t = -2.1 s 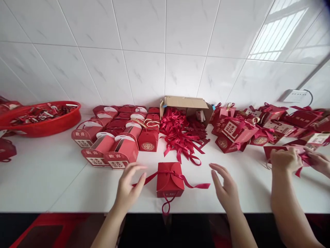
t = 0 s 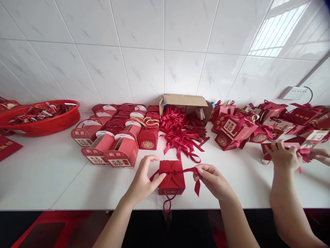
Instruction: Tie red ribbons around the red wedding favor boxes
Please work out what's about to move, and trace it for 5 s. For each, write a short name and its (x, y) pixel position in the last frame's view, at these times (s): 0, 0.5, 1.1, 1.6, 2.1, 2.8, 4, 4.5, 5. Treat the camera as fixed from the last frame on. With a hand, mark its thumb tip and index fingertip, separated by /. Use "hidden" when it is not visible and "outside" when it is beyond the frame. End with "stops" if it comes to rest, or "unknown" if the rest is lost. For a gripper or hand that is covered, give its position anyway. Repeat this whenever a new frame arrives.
red satin ribbon: (174, 172) (178, 167) (173, 169) (168, 169) (176, 167) (172, 167) (175, 163) (175, 171) (175, 174)
left hand: (163, 173)/(159, 161) (172, 162)/(168, 154) (164, 168)/(159, 173) (163, 170)/(156, 181) (183, 159)/(185, 152) (171, 173)/(169, 165) (170, 165)/(169, 163) (170, 167)/(174, 169) (169, 171)/(173, 172)
right hand: (197, 168)/(196, 177) (183, 170)/(181, 163) (176, 167)/(173, 172) (172, 170)/(171, 172) (173, 168)/(177, 181) (176, 169)/(178, 170) (176, 166)/(173, 174) (182, 171)/(177, 171) (183, 178)/(179, 172)

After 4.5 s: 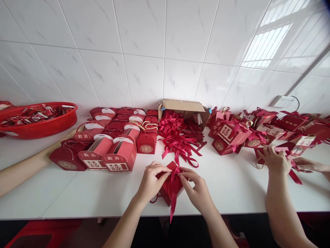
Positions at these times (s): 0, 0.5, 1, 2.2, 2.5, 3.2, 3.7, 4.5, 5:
red satin ribbon: (174, 176) (174, 178) (169, 181) (170, 183) (173, 184) (170, 181) (172, 178) (175, 179) (177, 178)
left hand: (170, 172)/(173, 173) (168, 176)/(172, 177) (165, 175)/(170, 176) (165, 185)/(167, 184) (169, 186)/(172, 186) (169, 177)/(164, 178) (174, 176)/(167, 176) (176, 176)/(166, 178) (177, 184)/(173, 177)
right hand: (181, 176)/(176, 176) (183, 183)/(178, 176) (181, 177)/(167, 178) (177, 183)/(167, 190) (177, 182)/(168, 191) (177, 183)/(168, 191) (178, 184)/(168, 191) (184, 174)/(184, 176) (185, 174)/(183, 167)

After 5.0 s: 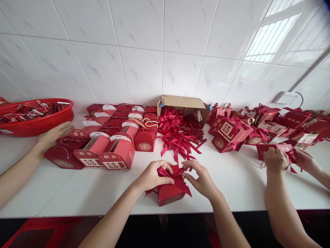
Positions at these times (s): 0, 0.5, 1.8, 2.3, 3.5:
red satin ribbon: (175, 176) (175, 176) (174, 178) (171, 180) (165, 178)
left hand: (175, 183)/(171, 175) (174, 182)/(170, 176) (174, 180)/(170, 175) (169, 172)/(161, 179) (169, 164)/(163, 171)
right hand: (184, 173)/(181, 166) (183, 172)/(183, 174) (186, 169)/(187, 175) (192, 164)/(187, 161) (169, 177)/(171, 182)

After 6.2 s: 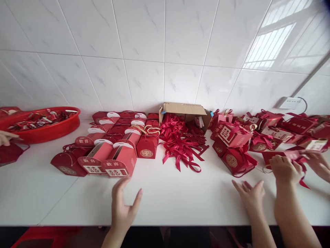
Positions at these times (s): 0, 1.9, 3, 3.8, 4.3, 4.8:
light red favor box with rounded flaps: (120, 161) (120, 161) (120, 161) (120, 161) (120, 161) (172, 182)
light red favor box with rounded flaps: (96, 159) (124, 168) (135, 159) stops
dark red hexagonal favor box with cord handle: (70, 162) (70, 162) hidden (113, 161) stops
red satin ribbon: (195, 167) (195, 167) (195, 167) (196, 167) (230, 178) (249, 195)
left hand: (140, 188)/(131, 177) (132, 174)/(110, 161) unknown
right hand: (231, 180)/(263, 178) (235, 189)/(244, 180) (235, 189)/(243, 179) (200, 169)/(202, 166) (247, 167)/(246, 167) (258, 180)/(251, 180)

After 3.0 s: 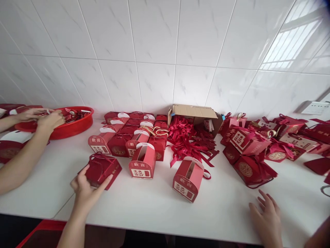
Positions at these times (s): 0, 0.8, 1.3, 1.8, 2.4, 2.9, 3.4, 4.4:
light red favor box with rounded flaps: (189, 179) (189, 179) (189, 179) (180, 187) (181, 191) (182, 190) (179, 187) (179, 188)
red satin ribbon: (206, 174) (206, 173) (247, 190) (272, 212) (228, 196) (228, 196) (213, 201) (212, 217)
right hand: (250, 200)/(258, 190) (210, 175)/(211, 172) (269, 179)/(266, 178) (283, 195)/(273, 195) (228, 185)/(220, 174) (223, 179)/(219, 179) (212, 191)/(213, 200) (213, 202)/(218, 215)

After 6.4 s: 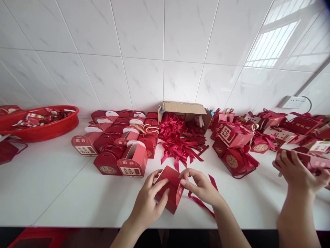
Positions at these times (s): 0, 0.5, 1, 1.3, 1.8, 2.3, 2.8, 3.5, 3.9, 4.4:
red satin ribbon: (200, 203) (201, 203) (206, 213) (180, 194) (180, 193) (179, 192) (183, 188) (168, 179) (172, 178) (181, 182)
left hand: (164, 188)/(169, 181) (165, 188)/(170, 177) (166, 187)/(170, 178) (166, 187)/(169, 179) (166, 188)/(168, 180) (167, 188)/(170, 180) (150, 192)/(154, 190) (135, 195)/(131, 204) (136, 186)/(134, 185) (154, 174)/(147, 181)
right hand: (181, 179)/(186, 185) (195, 175)/(194, 174) (207, 190)/(203, 186) (169, 176)/(166, 180) (167, 177)/(164, 182) (165, 175)/(162, 181) (171, 163)/(165, 171) (195, 195)/(192, 184) (191, 197)/(188, 198) (212, 185)/(216, 196)

